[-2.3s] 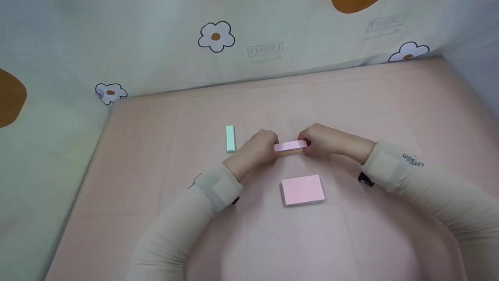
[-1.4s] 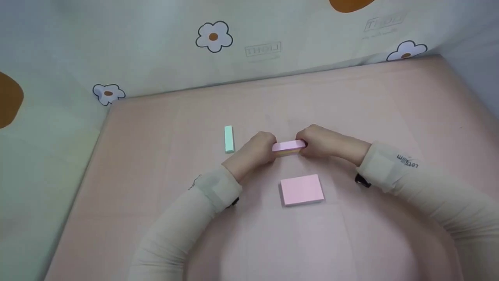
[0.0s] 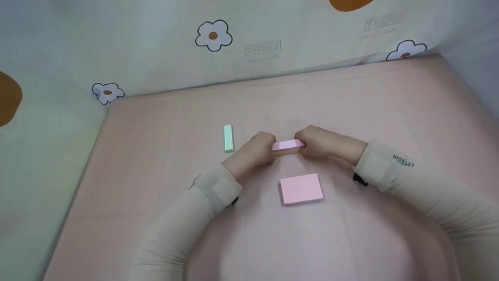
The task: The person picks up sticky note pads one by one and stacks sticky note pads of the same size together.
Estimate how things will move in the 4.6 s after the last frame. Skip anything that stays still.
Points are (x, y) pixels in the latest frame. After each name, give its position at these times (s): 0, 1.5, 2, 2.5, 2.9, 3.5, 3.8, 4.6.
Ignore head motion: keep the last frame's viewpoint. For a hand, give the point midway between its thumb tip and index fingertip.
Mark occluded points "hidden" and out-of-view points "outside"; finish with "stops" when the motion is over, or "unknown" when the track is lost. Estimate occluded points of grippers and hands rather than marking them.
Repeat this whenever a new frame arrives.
right hand: (297, 152) (305, 143) (302, 145) (302, 144) (303, 145) (298, 145) stops

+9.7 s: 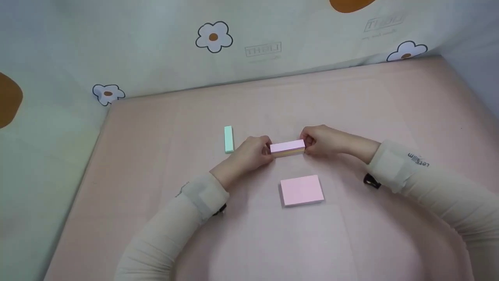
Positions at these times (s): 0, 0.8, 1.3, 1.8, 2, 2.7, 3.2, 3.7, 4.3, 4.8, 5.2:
left hand: (271, 154) (263, 153) (267, 153) (267, 154) (268, 155) (269, 157) (225, 135) (225, 139) (226, 146) (225, 141) (231, 143)
right hand: (303, 149) (306, 149) (304, 150) (305, 151) (304, 151) (303, 150) (347, 124) (371, 127) (370, 129) (368, 129) (364, 128)

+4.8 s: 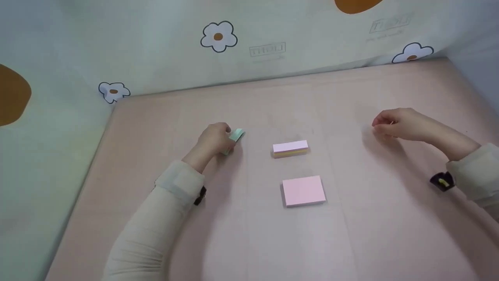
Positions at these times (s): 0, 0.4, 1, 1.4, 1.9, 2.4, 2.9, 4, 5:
narrow mint green sticky note pad: (235, 138) (241, 138) (287, 139) (292, 143) stops
left hand: (228, 140) (234, 142) (279, 144) (285, 148) (287, 148) (285, 149) (284, 148) (280, 153) (277, 155)
right hand: (372, 130) (368, 130) (357, 135) (353, 138) (352, 139) (330, 140) (304, 144) (304, 148) (303, 152)

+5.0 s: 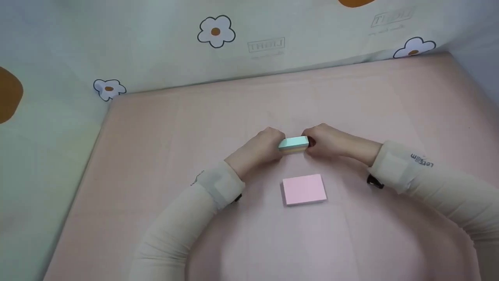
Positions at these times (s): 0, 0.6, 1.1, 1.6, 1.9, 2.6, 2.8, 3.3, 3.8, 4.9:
left hand: (277, 153) (277, 153) (277, 153) (274, 148) (250, 153) (265, 156) (264, 153) (266, 152) (269, 155) (271, 154)
right hand: (303, 150) (302, 151) (301, 151) (303, 147) (327, 151) (331, 153) (330, 153) (331, 153) (312, 148) (310, 149)

